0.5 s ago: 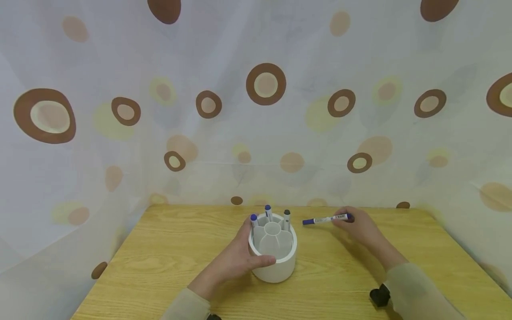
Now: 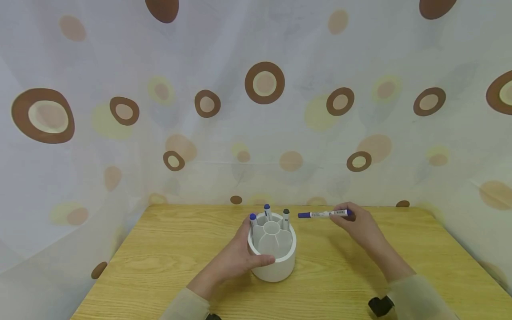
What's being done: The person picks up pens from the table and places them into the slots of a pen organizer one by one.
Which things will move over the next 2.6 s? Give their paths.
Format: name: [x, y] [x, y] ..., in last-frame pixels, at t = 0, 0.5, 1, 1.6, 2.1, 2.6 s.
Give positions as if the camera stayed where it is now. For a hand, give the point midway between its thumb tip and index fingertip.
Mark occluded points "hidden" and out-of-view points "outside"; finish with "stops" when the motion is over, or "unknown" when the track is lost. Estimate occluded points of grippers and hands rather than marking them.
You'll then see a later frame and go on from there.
white marker with blue cap: [324, 214] [325, 210] [330, 208] [326, 209] [318, 217] [306, 227]
right hand: [334, 212] [334, 208] [340, 204] [336, 205] [325, 212] [315, 220]

